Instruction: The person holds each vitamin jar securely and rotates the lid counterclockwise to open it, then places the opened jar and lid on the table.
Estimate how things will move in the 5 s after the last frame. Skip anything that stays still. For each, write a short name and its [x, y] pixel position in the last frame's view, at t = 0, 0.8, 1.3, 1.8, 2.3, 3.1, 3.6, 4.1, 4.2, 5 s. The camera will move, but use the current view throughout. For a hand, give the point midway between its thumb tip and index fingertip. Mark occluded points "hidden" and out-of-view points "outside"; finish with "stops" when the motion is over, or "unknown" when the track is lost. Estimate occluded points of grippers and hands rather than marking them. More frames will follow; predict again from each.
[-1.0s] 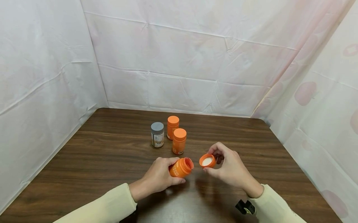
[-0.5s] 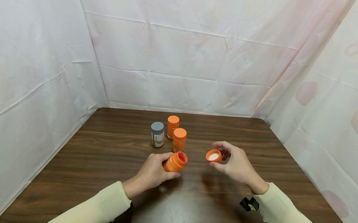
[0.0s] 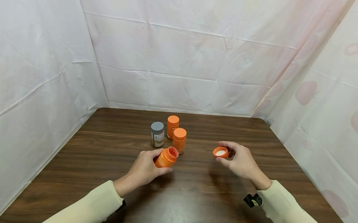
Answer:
orange vitamin jar: [167, 158] [154, 152] [149, 149] [144, 145] [142, 143] [136, 140] [129, 137] [126, 137] [125, 138] [125, 140]
orange lid with white liner: [221, 152] [230, 149] [233, 148] [236, 149] [236, 154] stops
left hand: [170, 163] [157, 156] [152, 151] [147, 148] [145, 145] [139, 141] [131, 137] [126, 138] stops
right hand: [217, 153] [226, 149] [230, 149] [234, 150] [235, 156] [234, 152] [229, 152] [220, 161] [218, 163] [216, 166]

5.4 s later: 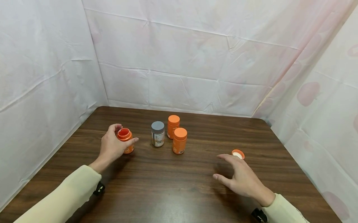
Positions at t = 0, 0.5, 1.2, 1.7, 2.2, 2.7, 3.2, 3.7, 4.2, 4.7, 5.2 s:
vitamin jar with gray lid: [158, 134] [158, 134] [158, 134] [158, 134] [158, 134] [158, 134] [158, 134] [158, 134] [159, 135] [159, 138] [158, 142]
left hand: [126, 132] [134, 127] [148, 128] [153, 129] [155, 130] [156, 132] [157, 132] [157, 132] [158, 134] [158, 136] [159, 141]
right hand: [216, 166] [215, 167] [212, 168] [209, 173] [207, 177] [207, 179] unknown

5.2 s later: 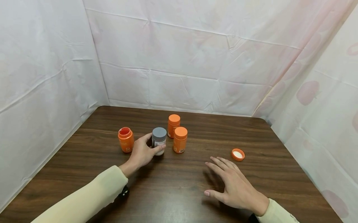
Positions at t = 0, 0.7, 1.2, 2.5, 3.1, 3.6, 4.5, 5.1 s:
vitamin jar with gray lid: [159, 141] [164, 150] [169, 154] [181, 165] [187, 169] [191, 171] stops
left hand: [159, 140] [165, 149] [171, 155] [183, 169] [189, 174] [193, 178] [192, 181] [192, 183]
right hand: [204, 179] [205, 177] [205, 177] [202, 173] [199, 172] [196, 170] [193, 173] [193, 173]

